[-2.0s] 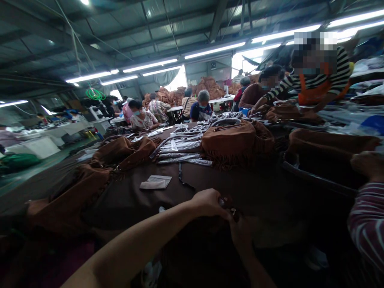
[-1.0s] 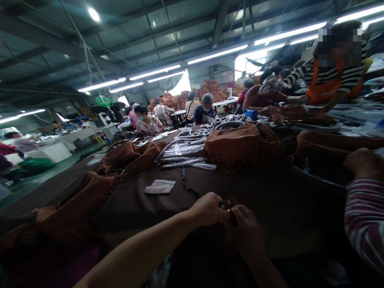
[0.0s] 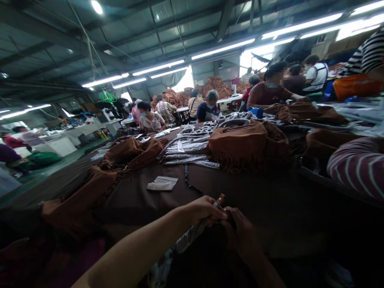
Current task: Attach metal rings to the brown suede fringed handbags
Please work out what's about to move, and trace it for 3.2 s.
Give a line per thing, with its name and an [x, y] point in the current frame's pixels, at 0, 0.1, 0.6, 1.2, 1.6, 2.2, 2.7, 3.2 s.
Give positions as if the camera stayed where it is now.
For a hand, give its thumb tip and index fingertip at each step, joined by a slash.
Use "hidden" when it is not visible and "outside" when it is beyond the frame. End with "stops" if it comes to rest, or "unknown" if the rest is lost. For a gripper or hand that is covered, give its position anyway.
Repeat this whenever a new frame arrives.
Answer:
brown suede fringed handbag: [213, 256] [213, 256] [214, 256] [213, 257] [213, 256] [207, 255] [199, 259] [198, 261]
plastic-wrapped bag strap: [191, 235] [190, 236] [191, 239] [188, 240] [190, 239] [173, 227] [172, 227] [171, 232]
left hand: [229, 219]/[221, 217] [229, 219]/[222, 217] [229, 213]/[219, 213] [225, 209]/[218, 213] [226, 208]/[219, 211] [213, 220]/[209, 223] [209, 227]/[206, 228] [211, 219]/[207, 225]
right hand: [225, 219]/[223, 211] [225, 220]/[223, 213] [223, 223]/[222, 208] [223, 217]/[222, 217] [222, 217]/[221, 212] [222, 215]/[221, 215] [218, 222]/[217, 219] [216, 224]/[215, 219]

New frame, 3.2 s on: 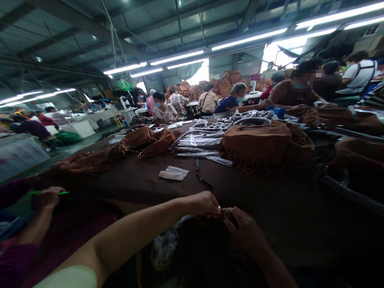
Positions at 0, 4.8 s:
brown suede fringed handbag: [207, 250] [236, 134]
brown suede fringed handbag: [87, 164] [138, 129]
left hand: [223, 213]/[218, 218] [135, 125]/[141, 126]

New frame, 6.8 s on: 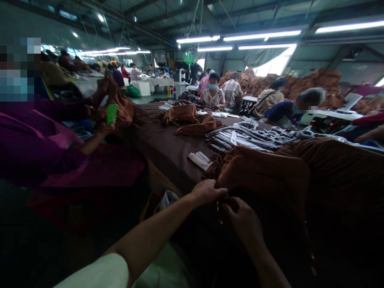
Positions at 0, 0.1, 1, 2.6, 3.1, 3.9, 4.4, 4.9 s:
brown suede fringed handbag: [264, 184] [263, 184] [257, 186] [259, 182] [181, 279] [194, 243] [198, 242] [198, 247]
left hand: [227, 191]/[217, 190] [227, 190]/[217, 191] [216, 203]/[213, 205] [207, 163]/[207, 169] [157, 162]/[153, 176] [205, 220]/[204, 211] [212, 226]/[207, 196] [211, 229]/[208, 201]
right hand: [226, 203]/[226, 201] [225, 203]/[225, 201] [229, 203]/[229, 200] [309, 201]/[305, 203] unknown

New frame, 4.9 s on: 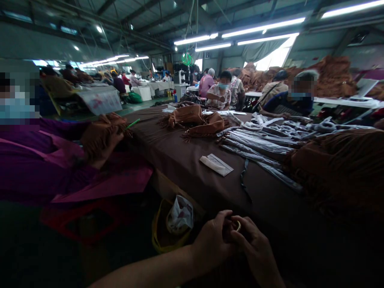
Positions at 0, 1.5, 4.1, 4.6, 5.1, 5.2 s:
brown suede fringed handbag: [231, 270] [224, 272] hidden hidden [227, 257] [229, 268]
plastic-wrapped bag strap: hidden hidden [259, 159] [265, 166] [280, 182] [296, 197]
left hand: [243, 248]/[233, 212] [239, 258]/[232, 218] unknown
right hand: [233, 229]/[230, 220] [237, 231]/[230, 235] [226, 149]/[231, 149] unknown

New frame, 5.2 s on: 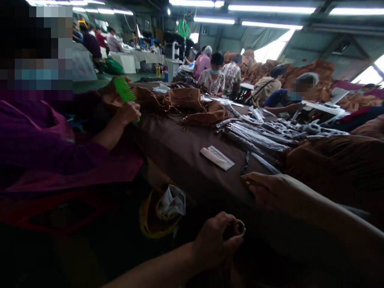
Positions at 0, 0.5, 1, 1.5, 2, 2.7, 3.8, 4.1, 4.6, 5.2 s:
brown suede fringed handbag: [243, 268] [243, 284] [246, 285] [245, 284] [243, 279] [236, 271] [245, 285] [246, 287] outside outside
plastic-wrapped bag strap: [330, 206] [326, 252] [317, 263] [295, 270] [284, 276] [276, 270] [295, 275] [301, 279] [307, 277] [308, 284]
left hand: [240, 242]/[238, 228] [247, 255]/[242, 244] [250, 262]/[244, 247] [246, 254]/[242, 238] [249, 252]/[239, 233] [246, 249]/[237, 232] [251, 262]/[243, 241] [252, 265]/[244, 246] [258, 283]/[251, 255] [250, 262]/[243, 243]
right hand: [251, 190]/[241, 184] [244, 225]/[239, 225] [245, 218]/[249, 231] [242, 235]/[253, 244] [243, 230]/[255, 249] [240, 227]/[250, 244] [249, 234]/[244, 239] [246, 231]/[252, 241] [252, 243]/[258, 254] [254, 248]/[261, 261]

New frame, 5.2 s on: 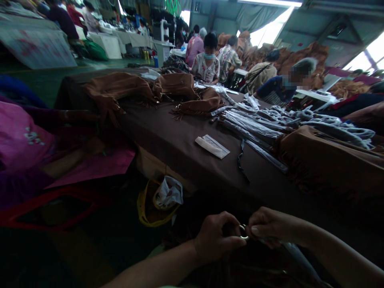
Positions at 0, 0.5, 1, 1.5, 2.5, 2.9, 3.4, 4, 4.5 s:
brown suede fringed handbag: [240, 268] [239, 264] [257, 272] [256, 258] [288, 269] [261, 255] [262, 256] [253, 257] [262, 264]
plastic-wrapped bag strap: [300, 260] [306, 265] [242, 222] [279, 210] [267, 203] [255, 203] [247, 197] [242, 198] [250, 203]
left hand: [246, 244]/[239, 227] [243, 235]/[238, 215] [242, 229]/[237, 222] [225, 199]/[219, 197] [363, 252]/[350, 229] [340, 246]/[317, 226] [330, 253]/[303, 235] [301, 240]/[290, 225] [323, 260]/[295, 244]
right hand: [250, 231]/[255, 242] [244, 220]/[243, 223] [248, 231]/[238, 199] [359, 255]/[326, 231] outside/[359, 258] [344, 259]/[324, 241] [312, 248]/[304, 234] [299, 254]/[289, 238] [305, 253]/[311, 239]

